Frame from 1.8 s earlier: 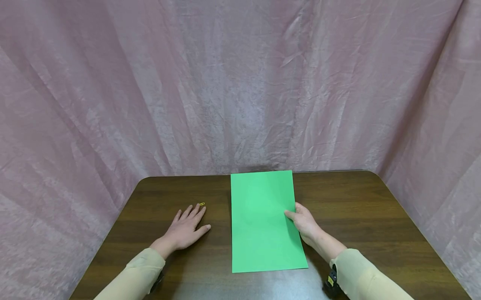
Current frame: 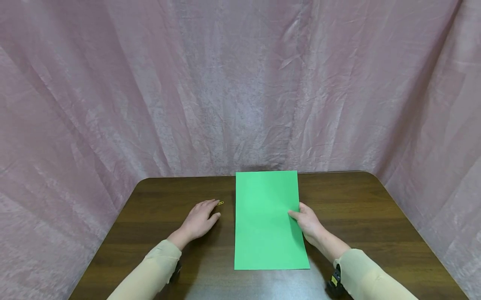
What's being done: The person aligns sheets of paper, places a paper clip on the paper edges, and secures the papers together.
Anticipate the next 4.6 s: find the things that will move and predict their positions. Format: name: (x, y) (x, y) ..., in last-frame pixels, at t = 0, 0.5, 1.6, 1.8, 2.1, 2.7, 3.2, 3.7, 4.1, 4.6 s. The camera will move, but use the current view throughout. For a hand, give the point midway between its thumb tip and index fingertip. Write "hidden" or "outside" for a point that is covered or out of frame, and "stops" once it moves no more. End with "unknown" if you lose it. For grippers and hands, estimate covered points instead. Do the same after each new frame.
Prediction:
left hand: (218, 206) (216, 200) (220, 202) (220, 202) (220, 202) (220, 203) (219, 202) (217, 195) stops

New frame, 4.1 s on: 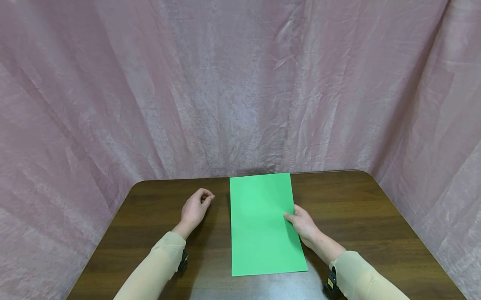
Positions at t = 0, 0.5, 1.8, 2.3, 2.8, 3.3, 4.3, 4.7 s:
yellow paper clip: hidden (214, 197) (210, 195) (211, 193) (213, 190) (216, 187) (221, 179) (222, 179)
left hand: (211, 196) (211, 195) (207, 192) (207, 190) (208, 186) (212, 184) (216, 177) (217, 176)

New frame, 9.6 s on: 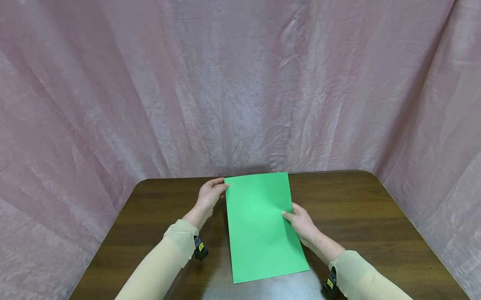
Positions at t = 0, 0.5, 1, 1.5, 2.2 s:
left hand: (224, 181) (224, 180) (222, 181) (223, 177) (228, 204)

